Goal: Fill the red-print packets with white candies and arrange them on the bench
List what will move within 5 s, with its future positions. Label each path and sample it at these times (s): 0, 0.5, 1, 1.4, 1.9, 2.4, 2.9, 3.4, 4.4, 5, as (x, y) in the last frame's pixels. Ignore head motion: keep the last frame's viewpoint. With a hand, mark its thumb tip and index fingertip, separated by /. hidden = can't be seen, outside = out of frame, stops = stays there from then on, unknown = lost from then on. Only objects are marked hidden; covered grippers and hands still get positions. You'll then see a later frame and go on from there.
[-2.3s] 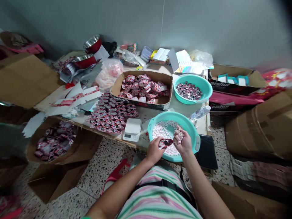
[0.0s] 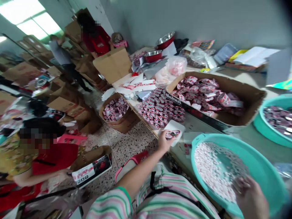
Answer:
red-print candy packet: (172, 134) (172, 124) (172, 123) (173, 123) (173, 123) (174, 122) (206, 135) (216, 142) (216, 145) (212, 146)
left hand: (175, 139)/(172, 132) (173, 127)/(173, 121) (170, 130)/(171, 120) (153, 127)/(152, 122) (154, 130)/(154, 129) (171, 125)/(174, 121) (199, 134)/(211, 132) (208, 143)/(221, 143) (208, 145)/(220, 143) (205, 147)/(215, 142)
right hand: (244, 174)/(249, 187) (221, 173)/(218, 177) (209, 172)/(208, 179) (208, 169)/(206, 177) (208, 169)/(206, 176) (208, 168)/(205, 175) (209, 167)/(206, 173) (211, 167)/(206, 173) (221, 171)/(218, 179) (220, 170)/(217, 179)

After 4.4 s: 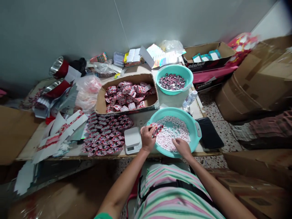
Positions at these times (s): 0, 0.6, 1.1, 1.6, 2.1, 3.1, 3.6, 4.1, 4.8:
red-print candy packet: (157, 130) (156, 132) (132, 139) (129, 135) (129, 136) (129, 136) (133, 134) (153, 131) (133, 135)
left hand: (154, 133)/(157, 126) (155, 136)/(155, 128) (135, 141)/(130, 137) (131, 138)/(127, 134) (123, 158)/(117, 157) (131, 151)/(123, 147) (132, 138)/(131, 132) (153, 134)/(153, 126) (136, 136)/(132, 133)
right hand: (173, 139)/(176, 146) (172, 140)/(176, 146) (172, 141)/(176, 148) (171, 143)/(175, 149) stops

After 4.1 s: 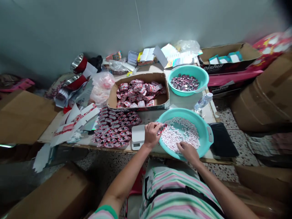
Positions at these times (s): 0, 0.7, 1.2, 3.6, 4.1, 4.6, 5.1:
red-print candy packet: (162, 128) (141, 130) (137, 132) (140, 133) stops
left hand: (161, 132)/(163, 124) (144, 132)/(141, 128) (139, 134)/(137, 130) (134, 200)/(135, 198) (134, 174)/(135, 172) (123, 146)/(124, 145) (139, 139)/(136, 131)
right hand: (178, 144)/(181, 150) (178, 143)/(180, 150) (177, 144)/(180, 151) (172, 153)/(178, 156) (174, 145)/(178, 149) stops

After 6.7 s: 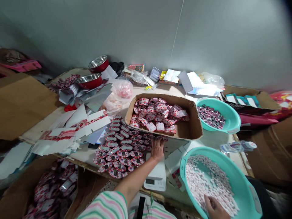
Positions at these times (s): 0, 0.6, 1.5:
small white digital scale: (156, 172) (158, 171) (158, 166)
left hand: (164, 148)/(165, 141) (160, 169)/(156, 156) (161, 178)/(151, 170)
right hand: (205, 201)/(203, 201) (207, 199)/(207, 202) (223, 206)/(224, 211)

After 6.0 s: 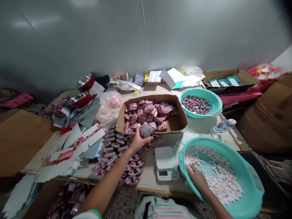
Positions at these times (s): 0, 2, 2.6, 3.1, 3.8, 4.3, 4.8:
red-print candy packet: (146, 130) (214, 191) (229, 188) (225, 188) (224, 184) (225, 183) (226, 180)
handful of white candies: hidden (233, 181) (240, 180) (238, 184) (237, 183) (239, 180) (240, 181)
left hand: (152, 137)/(144, 127) (230, 206)/(209, 183) (231, 197)/(230, 182) (228, 196)/(225, 182) (230, 194)/(225, 184) (231, 193)/(225, 179) (234, 192)/(228, 181)
right hand: (186, 166)/(187, 166) (221, 163)/(222, 167) (240, 164)/(239, 171) (239, 168)/(237, 174) (237, 166)/(231, 175) (246, 165)/(232, 177) (247, 175)/(224, 178)

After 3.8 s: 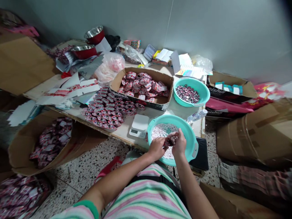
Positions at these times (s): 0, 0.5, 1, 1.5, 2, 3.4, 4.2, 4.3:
red-print candy packet: (168, 142) (168, 142) (170, 140) (166, 139) (160, 135) (165, 144) stops
left hand: (167, 148)/(168, 142) (169, 147)/(170, 140) (171, 146)/(171, 141) (166, 144)/(167, 135) (161, 140)/(159, 133) (164, 149)/(168, 140) stops
right hand: (180, 129)/(173, 134) (185, 129)/(173, 135) (182, 134)/(168, 136) (179, 135)/(175, 135) (159, 146)/(161, 146) (177, 130)/(176, 134) stops

